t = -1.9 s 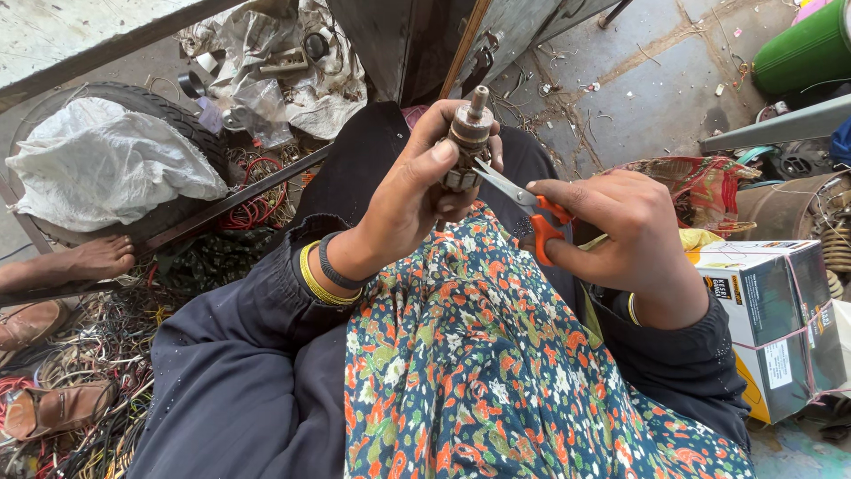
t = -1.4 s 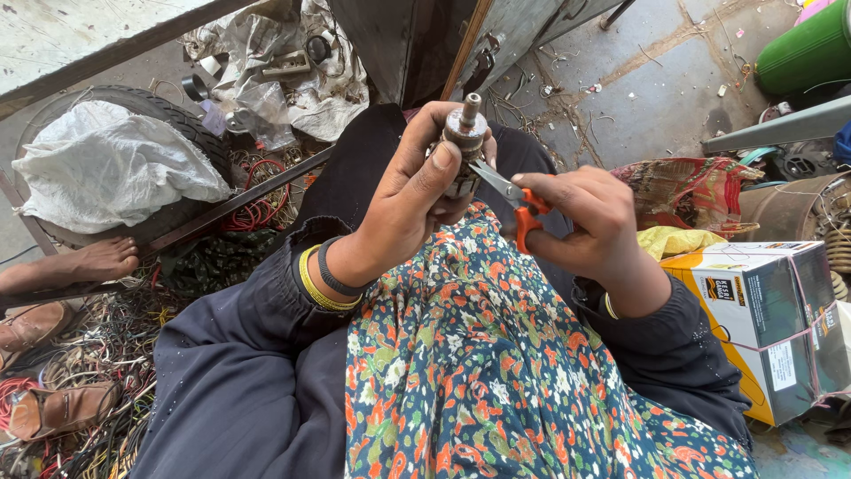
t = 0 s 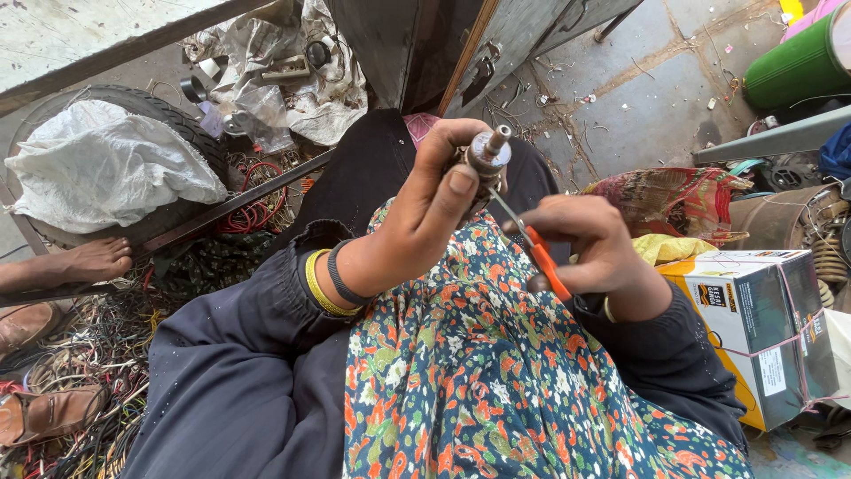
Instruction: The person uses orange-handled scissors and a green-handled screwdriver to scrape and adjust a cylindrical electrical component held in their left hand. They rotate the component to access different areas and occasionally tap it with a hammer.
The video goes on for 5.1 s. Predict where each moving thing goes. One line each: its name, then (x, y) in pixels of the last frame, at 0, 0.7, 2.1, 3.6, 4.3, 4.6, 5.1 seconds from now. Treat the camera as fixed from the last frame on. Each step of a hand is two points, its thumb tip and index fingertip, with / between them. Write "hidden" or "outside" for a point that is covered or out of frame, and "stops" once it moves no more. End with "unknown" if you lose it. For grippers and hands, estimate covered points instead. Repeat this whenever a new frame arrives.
cylindrical metal motor armature: (479, 173) (482, 190) (482, 193) (465, 120) (468, 136) (462, 133) (439, 102)
orange-handled scissors: (525, 233) (546, 202) (531, 214) (538, 200) (534, 194) (530, 187) (506, 209)
left hand: (465, 173)/(487, 138) (470, 145)/(503, 176) (462, 148)/(505, 156) (454, 142)/(467, 78) (493, 175)/(469, 99) (488, 166)/(462, 94) (467, 129)/(431, 67)
right hand: (533, 287)/(515, 228) (535, 209)/(557, 176) (540, 240)/(532, 197) (531, 251)/(532, 188) (527, 232)/(540, 185) (523, 224)/(538, 181) (509, 243)/(515, 205)

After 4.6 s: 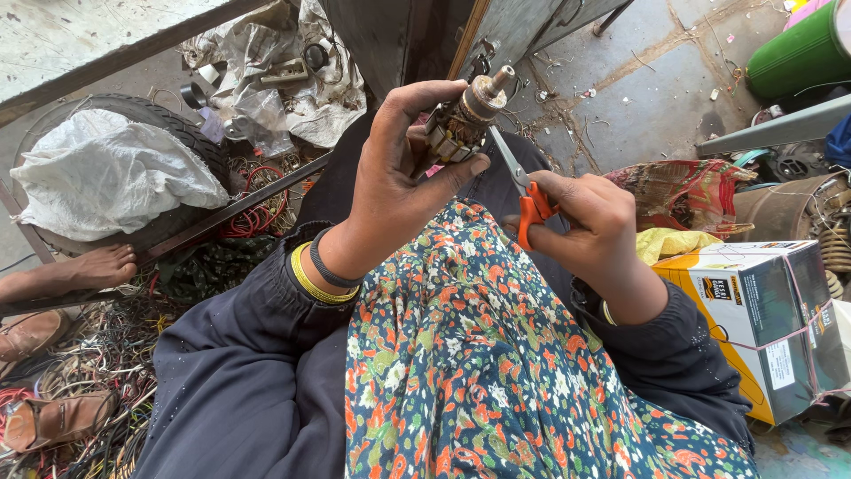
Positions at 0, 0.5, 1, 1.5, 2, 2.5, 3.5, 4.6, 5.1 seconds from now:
cylindrical metal motor armature: (455, 134) (431, 104) (434, 97) (366, 62) (341, 2) (447, 110) (500, 180) (510, 171) (530, 194)
orange-handled scissors: (525, 186) (501, 210) (552, 151) (393, 83) outside outside stops
left hand: (482, 166)/(453, 95) (461, 130)/(423, 69) (445, 123)/(428, 52) (415, 70)/(362, 7) (381, 19)/outside (469, 142)/(466, 35) (516, 221)/(528, 145) (508, 199)/(540, 124) (513, 192)/(567, 147)
right hand: (519, 224)/(532, 181) (505, 243)/(511, 205) (535, 183)/(584, 144) (423, 129)/(440, 79) outside (498, 127)/(478, 83) (539, 165)/(546, 147) (571, 210)/(595, 148) (558, 169)/(577, 164)

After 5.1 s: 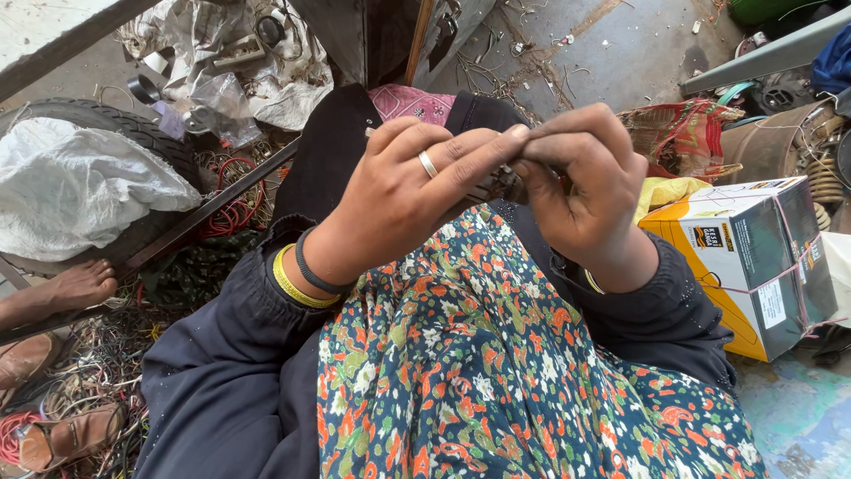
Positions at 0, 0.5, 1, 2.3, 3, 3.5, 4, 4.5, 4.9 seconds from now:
cylindrical metal motor armature: (489, 182) (475, 195) (450, 128) (468, 134) (293, 66) (261, 56) (239, 67) (267, 102) (277, 118)
orange-handled scissors: outside outside outside outside outside outside (198, 49) (329, 252) (340, 256)
left hand: (473, 181)/(519, 132) (460, 257)/(482, 169) (445, 116)/(469, 98) (440, 125)/(465, 96) (240, 44)/outside (187, 39)/(241, 3) (165, 61)/(221, 21) (192, 93)/(250, 56) (204, 96)/(275, 71)
right hand: (515, 153)/(534, 146) (495, 186)/(499, 171) (469, 175)/(461, 166) (500, 145)/(506, 131) outside outside (379, 54)/outside (431, 282)/(385, 247) (424, 286)/(383, 241)

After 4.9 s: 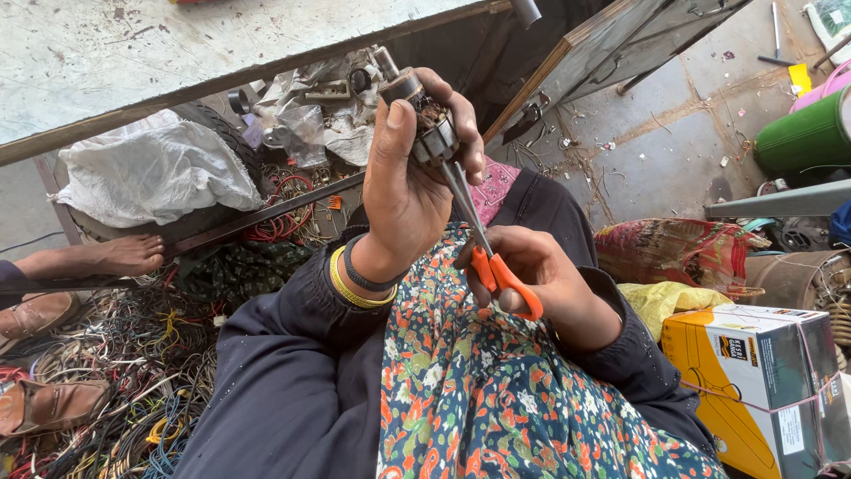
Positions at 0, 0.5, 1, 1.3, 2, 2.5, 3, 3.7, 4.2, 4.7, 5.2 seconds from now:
cylindrical metal motor armature: (432, 136) (444, 147) (452, 138) (449, 131) (457, 124) (477, 128) (477, 136) (484, 145) (491, 144) (491, 141) (480, 151)
orange-handled scissors: (484, 247) (491, 256) (482, 218) (488, 222) (516, 217) (533, 210) (526, 224) (536, 222) (537, 230) (529, 243) (518, 248)
left hand: (391, 107)/(440, 101) (421, 128)/(443, 114) (411, 122)/(443, 110) (414, 110)/(441, 94) (423, 107)/(448, 61) (465, 112)/(476, 65) (465, 107)/(493, 91) (465, 113)/(502, 93) (489, 142)/(491, 101) (492, 145)/(491, 99) (449, 110)/(498, 108)
right hand: (507, 302)/(462, 260) (504, 316)/(474, 264) (480, 249)/(492, 199) (485, 252)/(498, 203) (510, 249)/(525, 194) (533, 251)/(548, 197) (544, 266)/(536, 218) (538, 257)/(547, 215) (536, 267)/(546, 228) (539, 291)/(523, 258) (520, 303)/(520, 245)

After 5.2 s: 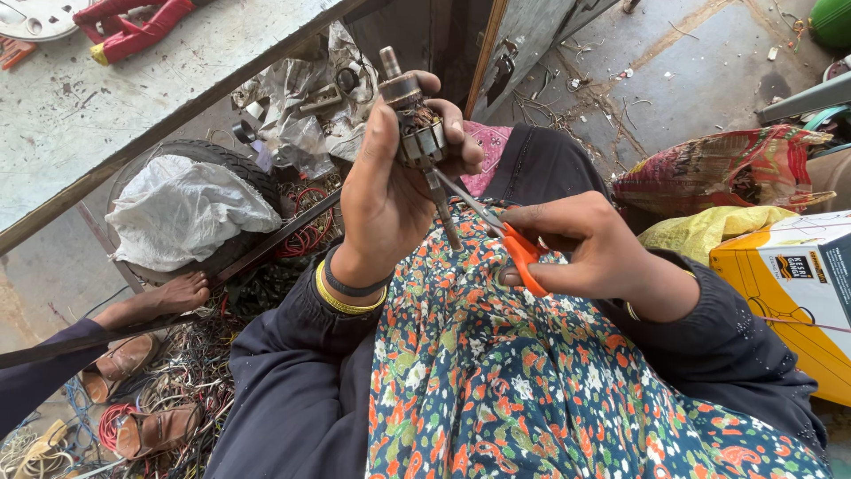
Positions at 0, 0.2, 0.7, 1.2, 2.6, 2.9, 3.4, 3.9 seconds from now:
cylindrical metal motor armature: (420, 141) (416, 144) (408, 146) (399, 160) (419, 122) (465, 136) (469, 143) (458, 140)
orange-handled scissors: (499, 226) (494, 229) (495, 241) (489, 250) (494, 186) (500, 204) (533, 153) (542, 166)
left hand: (372, 111)/(429, 91) (367, 109)/(426, 97) (351, 116)/(407, 99) (347, 140)/(392, 117) (385, 103)/(405, 80) (441, 115)/(470, 95) (443, 110)/(483, 94) (435, 107)/(482, 90)
right hand: (514, 281)/(505, 221) (507, 283)/(494, 223) (521, 290)/(486, 260) (518, 300)/(480, 274) (500, 227)/(510, 177) (510, 233)/(511, 191) (535, 189)/(545, 145) (554, 185)/(561, 140)

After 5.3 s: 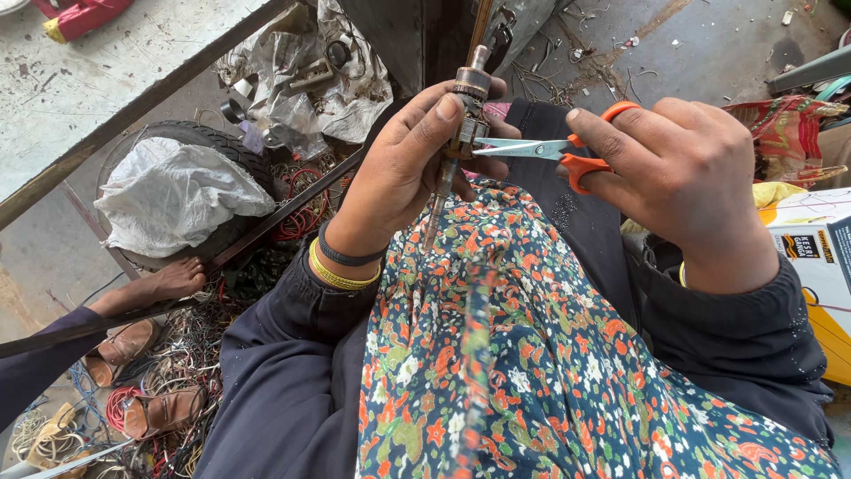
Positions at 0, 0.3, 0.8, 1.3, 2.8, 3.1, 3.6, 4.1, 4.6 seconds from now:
cylindrical metal motor armature: (461, 133) (461, 134) (459, 132) (456, 119) (417, 118) (430, 122) (439, 132) (458, 151) (455, 131)
orange-handled scissors: (556, 150) (561, 146) (549, 155) (595, 130) (530, 162) (554, 147) (547, 153) (548, 165) (547, 180)
left hand: (445, 98)/(494, 85) (446, 101)/(492, 86) (444, 96)/(489, 82) (427, 85)/(481, 75) (395, 74)/(475, 71) (405, 77)/(482, 78) (423, 81)/(508, 94) (419, 91)/(502, 86) (430, 135)/(469, 80)
right hand: (570, 172)/(575, 120) (576, 158)/(577, 112) (563, 183)/(573, 139) (570, 191)/(585, 104) (545, 200)/(545, 145) (548, 187)/(564, 142) (543, 190)/(556, 140) (551, 193)/(555, 143) (555, 209)/(553, 153)

